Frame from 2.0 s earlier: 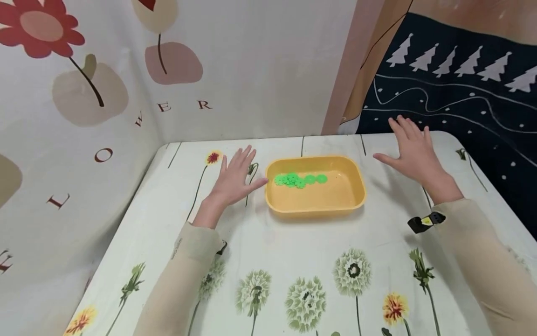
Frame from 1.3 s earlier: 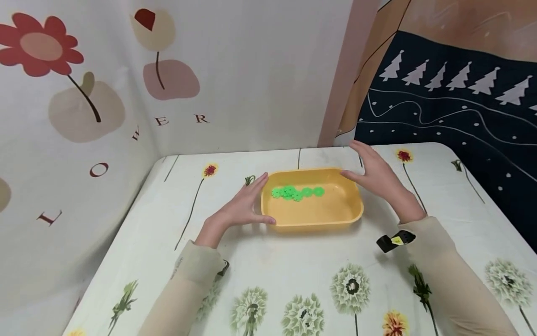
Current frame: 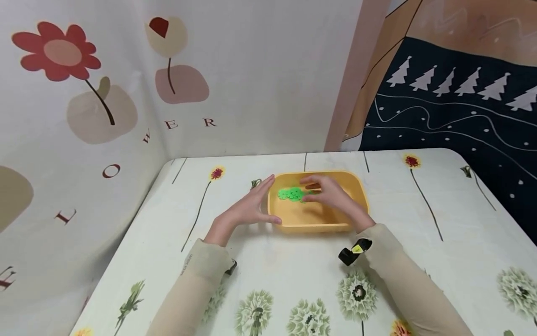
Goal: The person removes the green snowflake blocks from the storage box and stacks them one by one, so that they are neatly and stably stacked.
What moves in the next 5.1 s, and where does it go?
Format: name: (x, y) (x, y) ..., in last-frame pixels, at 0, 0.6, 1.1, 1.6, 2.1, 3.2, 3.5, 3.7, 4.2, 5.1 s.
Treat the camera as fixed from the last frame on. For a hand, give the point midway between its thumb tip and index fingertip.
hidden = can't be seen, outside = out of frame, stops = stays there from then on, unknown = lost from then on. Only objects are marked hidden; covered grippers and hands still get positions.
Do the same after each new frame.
green snowflake block: (302, 203) (300, 205) (298, 212) (297, 216) (294, 217) (307, 194) (311, 186) (313, 185) (324, 181) (351, 172)
right hand: (294, 192) (293, 207) (291, 212) (290, 214) (289, 213) (303, 189) (307, 182) (310, 180) (321, 176) (349, 166)

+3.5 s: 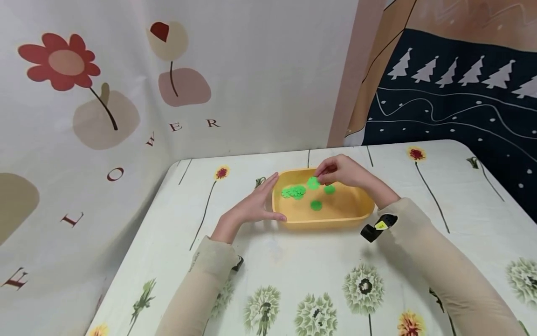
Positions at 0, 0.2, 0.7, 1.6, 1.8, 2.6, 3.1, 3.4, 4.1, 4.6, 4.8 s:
green snowflake block: (314, 183) (316, 182) (326, 177) (354, 167) (359, 167) (375, 170) (381, 173) (382, 176) (383, 182) stops
right hand: (310, 178) (312, 177) (323, 172) (352, 162) (357, 162) (373, 165) (379, 169) (381, 173) (382, 178) stops

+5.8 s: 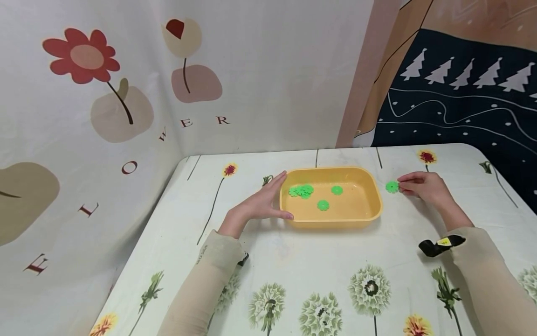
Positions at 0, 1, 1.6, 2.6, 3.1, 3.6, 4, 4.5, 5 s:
right hand: (393, 183) (392, 173) (387, 168) (365, 165) (347, 171) (331, 179) (321, 189) (318, 203) (317, 207)

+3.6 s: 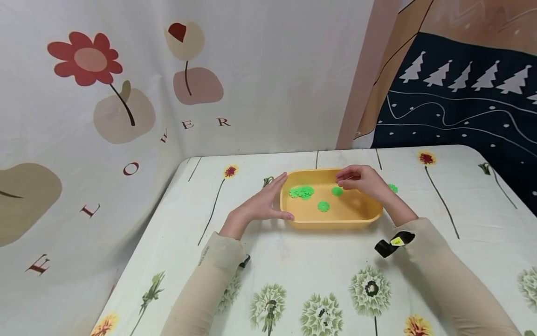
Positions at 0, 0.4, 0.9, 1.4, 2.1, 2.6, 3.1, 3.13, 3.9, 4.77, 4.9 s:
green snowflake block: (324, 206) (324, 206) (323, 205) (323, 207) (323, 206) (322, 201) (331, 185) (331, 184) (363, 165) (387, 178) (388, 180)
right hand: (331, 180) (322, 191) (318, 204) (317, 208) (317, 202) (317, 198) (328, 182) (329, 181) (362, 161) (385, 175) (387, 178)

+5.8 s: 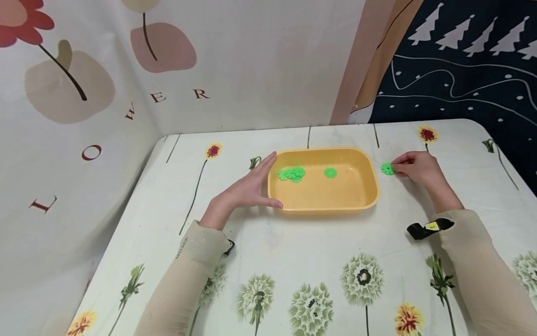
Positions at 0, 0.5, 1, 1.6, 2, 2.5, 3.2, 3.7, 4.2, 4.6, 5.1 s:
green snowflake block: (298, 174) (298, 174) (298, 174) (298, 174) (298, 174) (298, 174) (298, 174) (287, 202) stops
right hand: (387, 165) (387, 166) (388, 161) (370, 147) (352, 144) (322, 153) (288, 176) (281, 197) (281, 205) stops

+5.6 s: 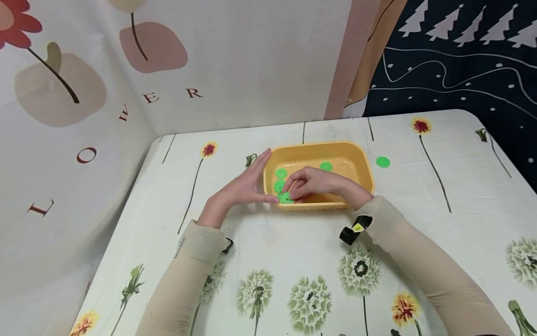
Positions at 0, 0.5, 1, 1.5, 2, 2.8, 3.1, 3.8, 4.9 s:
green snowflake block: (285, 198) (289, 192) (313, 166) (350, 147) (380, 147) (384, 161) stops
right hand: (280, 196) (283, 187) (306, 161) (346, 140) (377, 144) (385, 155) (384, 155) (385, 155) (371, 141)

